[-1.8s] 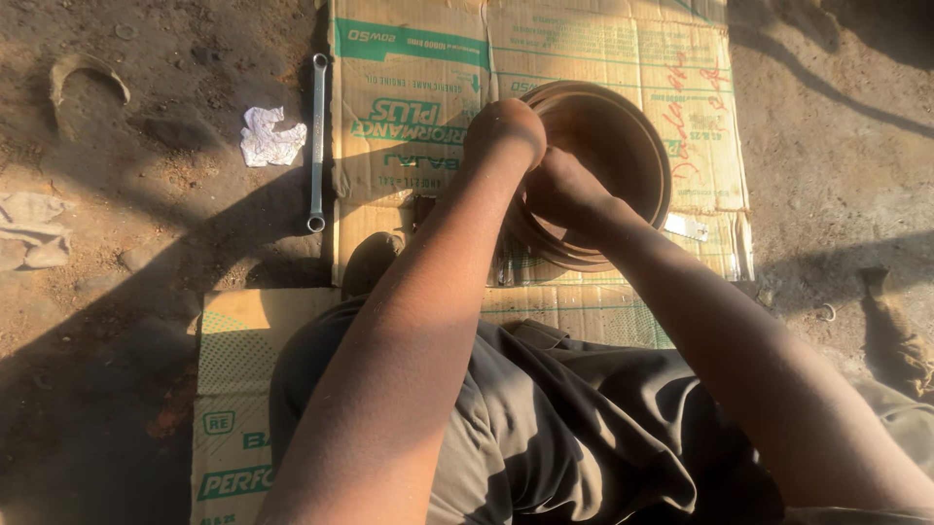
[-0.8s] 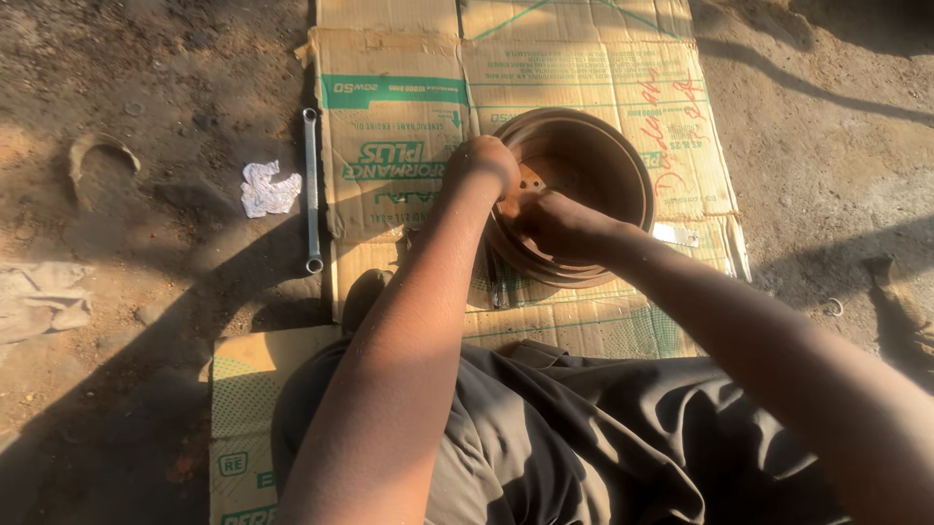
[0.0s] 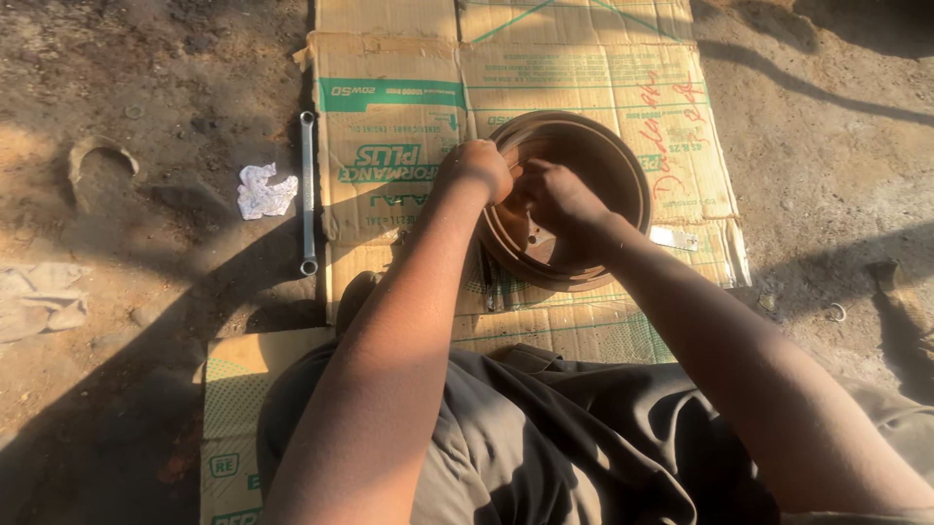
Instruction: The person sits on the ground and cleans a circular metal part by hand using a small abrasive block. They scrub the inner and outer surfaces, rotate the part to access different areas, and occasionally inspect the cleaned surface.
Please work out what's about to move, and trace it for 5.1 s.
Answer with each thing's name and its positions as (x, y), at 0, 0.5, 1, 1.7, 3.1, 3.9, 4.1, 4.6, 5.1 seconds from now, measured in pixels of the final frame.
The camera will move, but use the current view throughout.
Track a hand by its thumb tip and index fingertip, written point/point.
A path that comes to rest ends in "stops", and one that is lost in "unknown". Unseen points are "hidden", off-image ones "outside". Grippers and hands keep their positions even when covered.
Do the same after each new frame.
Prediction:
left hand: (498, 180)/(488, 166) (488, 175)/(483, 166) (497, 176)/(489, 169) (495, 182)/(483, 161) (493, 193)/(468, 126) (489, 188)/(473, 131) (492, 187)/(470, 136) (482, 189)/(467, 136) (498, 195)/(468, 145)
right hand: (519, 204)/(512, 206) (526, 178)/(521, 177) (518, 240)/(520, 247) (511, 214)/(520, 212) (501, 234)/(496, 234) (499, 211)/(498, 203) (545, 188)/(548, 178) (541, 218)/(540, 189) (542, 164)/(535, 163)

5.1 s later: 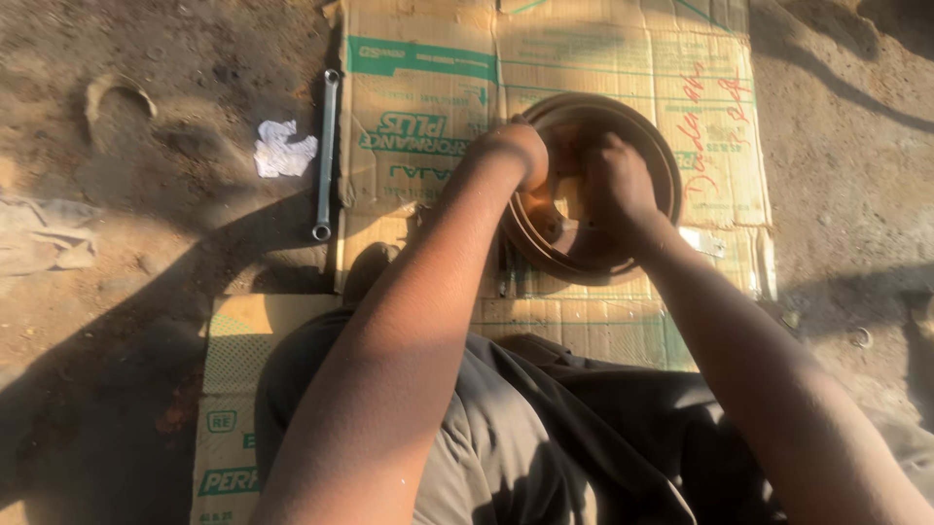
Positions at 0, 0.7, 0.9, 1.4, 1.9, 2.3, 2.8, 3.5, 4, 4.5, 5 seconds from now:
rusty round metal brake drum: (590, 187) (597, 189) (592, 188) (598, 206) (609, 238) (585, 184) (582, 182) (629, 206) (615, 223) (640, 243) (624, 236)
left hand: (542, 181)/(516, 128) (537, 183)/(524, 165) (531, 167)/(517, 134) (534, 171)/(514, 153) (572, 170)/(560, 146) (521, 143)/(488, 131) (519, 160)/(485, 172) (621, 114)/(606, 21) (558, 172)/(539, 150) (574, 205)/(547, 180) (573, 172)/(565, 154)
right hand: (590, 153)/(582, 152) (580, 185)/(583, 187) (583, 177)/(568, 172) (610, 200)/(610, 194) (616, 215)/(619, 213) (557, 174)/(540, 160) (589, 163)/(585, 157) (576, 214)/(563, 199) (590, 212)/(611, 191) (576, 241)/(575, 229) (608, 218)/(615, 213)

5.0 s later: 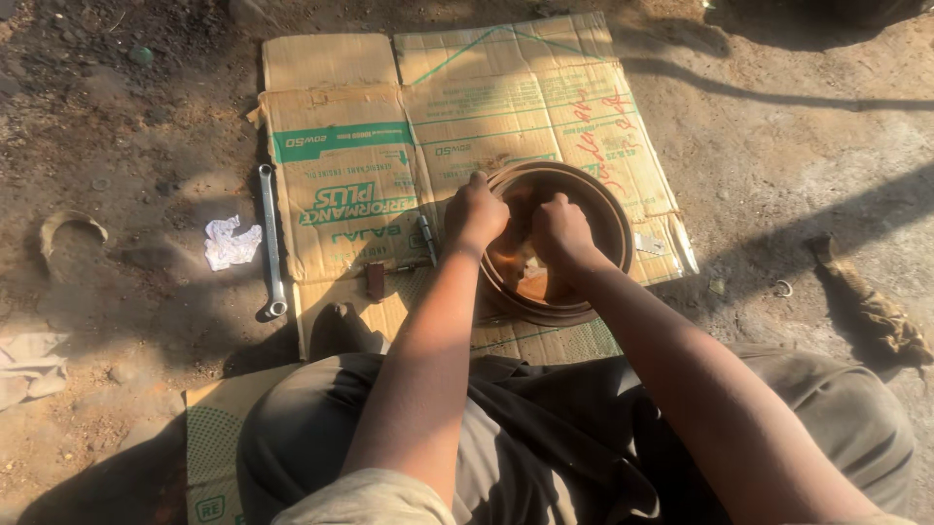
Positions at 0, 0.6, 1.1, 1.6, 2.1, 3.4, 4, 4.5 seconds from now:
small reddish-brown sandpaper piece: hidden hidden hidden hidden hidden (617, 198) (574, 191) (536, 203)
left hand: (492, 199)/(482, 185) (502, 191)/(488, 182) (498, 194)/(479, 183) (495, 197)/(478, 187) (501, 202)/(487, 191) (520, 208)/(497, 183) (562, 201)/(560, 183) (530, 198)/(531, 190)
right hand: (535, 231)/(541, 226) (556, 238)/(558, 232) (517, 246)/(522, 237) (527, 269)/(522, 221) (559, 244)/(566, 238) (633, 203)/(612, 197) (598, 210)/(583, 203) (571, 230)/(554, 165)

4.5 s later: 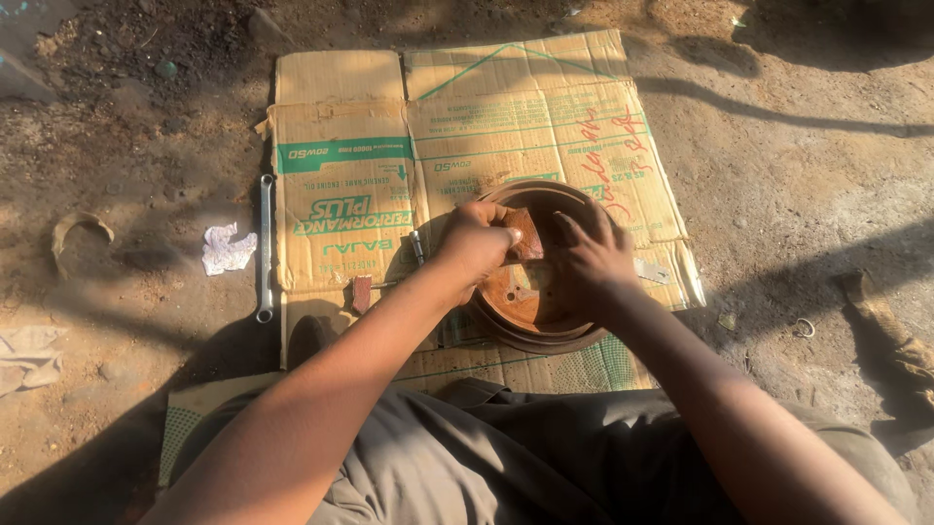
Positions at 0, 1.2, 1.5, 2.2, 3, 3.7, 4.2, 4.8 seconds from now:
rusty round metal brake drum: (543, 267) (543, 267) (543, 267) (564, 265) (547, 178) (568, 171) (556, 180) (600, 141)
small reddish-brown sandpaper piece: (524, 235) (562, 253) (562, 244) (656, 222) (663, 162) (698, 148) (664, 165) (762, 115)
left hand: (518, 230)/(521, 221) (557, 261)/(559, 242) (558, 254)/(555, 238) (504, 232)/(465, 217) (478, 186)/(458, 168) (482, 178)/(464, 157) (474, 194)/(458, 165) (488, 157)/(469, 121)
right hand: (560, 265)/(541, 197) (580, 214)/(571, 175) (641, 173)/(643, 127) (651, 224)/(640, 227) (657, 174)/(664, 173) (688, 162)/(688, 155) (658, 175)/(657, 168) (749, 137)/(716, 127)

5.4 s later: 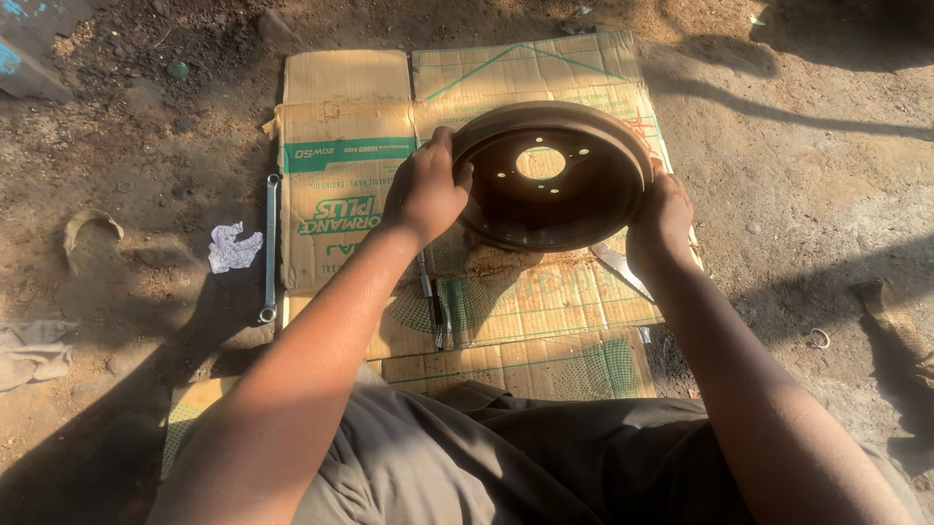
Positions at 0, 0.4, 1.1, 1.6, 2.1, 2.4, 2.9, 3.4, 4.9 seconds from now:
rusty round metal brake drum: (549, 176) (559, 186) (548, 182) (555, 190) (543, 196) (539, 192) (579, 136) (549, 185) (532, 184)
small reddish-brown sandpaper piece: (655, 163) (710, 151) (676, 154) (718, 161) (652, 155) (654, 150) (799, 74) (664, 161) (661, 177)
left hand: (465, 167)/(452, 145) (466, 167)/(461, 126) (463, 178)/(467, 142) (454, 173)/(458, 139) (461, 199)/(461, 158) (462, 186)/(470, 164) (447, 152)/(451, 113) (475, 186)/(470, 157) (450, 143)/(435, 115)
right hand: (659, 176)/(639, 173) (717, 164)/(707, 169) (679, 170)/(674, 169) (719, 176)/(693, 161) (659, 164)/(649, 155) (661, 159)/(646, 158) (767, 140)/(754, 115) (662, 175)/(646, 171) (681, 178)/(646, 179)

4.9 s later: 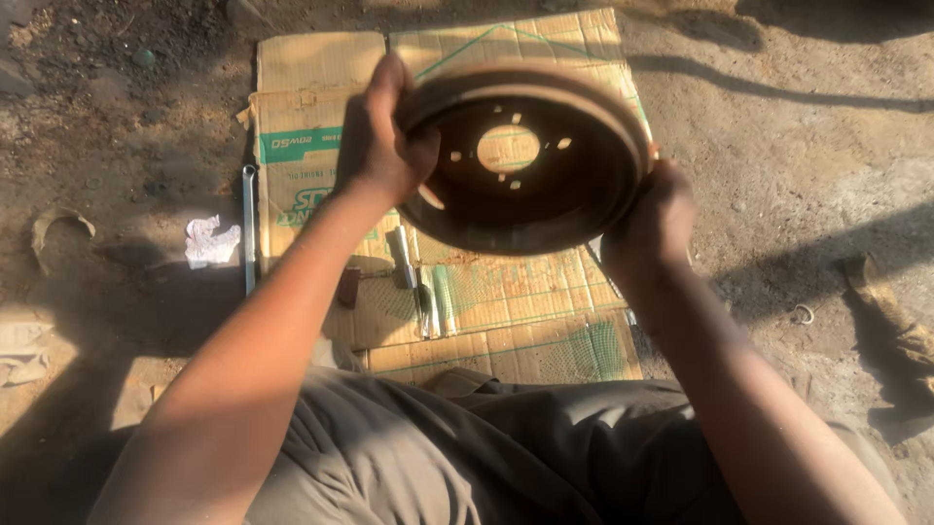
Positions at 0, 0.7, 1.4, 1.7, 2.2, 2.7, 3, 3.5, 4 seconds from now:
rusty round metal brake drum: (521, 159) (538, 168) (539, 153) (558, 143) (563, 116) (544, 113) (547, 101) (553, 152) (546, 167)
small reddish-brown sandpaper piece: (654, 152) (647, 143) (678, 116) (699, 93) hidden hidden hidden (671, 112) (646, 127)
left hand: (433, 115)/(417, 84) (453, 159)/(457, 120) (436, 148)/(446, 122) (439, 155)/(446, 134) (435, 134)/(436, 109) (426, 118)/(439, 97) (425, 119)/(432, 106) (453, 152)/(449, 125) (454, 163)/(449, 141)
right hand: (674, 152)/(639, 154) (651, 157)/(626, 158) (684, 131)/(674, 143) (711, 117)/(686, 122) (713, 88)/(658, 75) (684, 112)/(642, 101) (681, 108)/(643, 97) (684, 131)/(662, 136) (660, 143)/(637, 142)

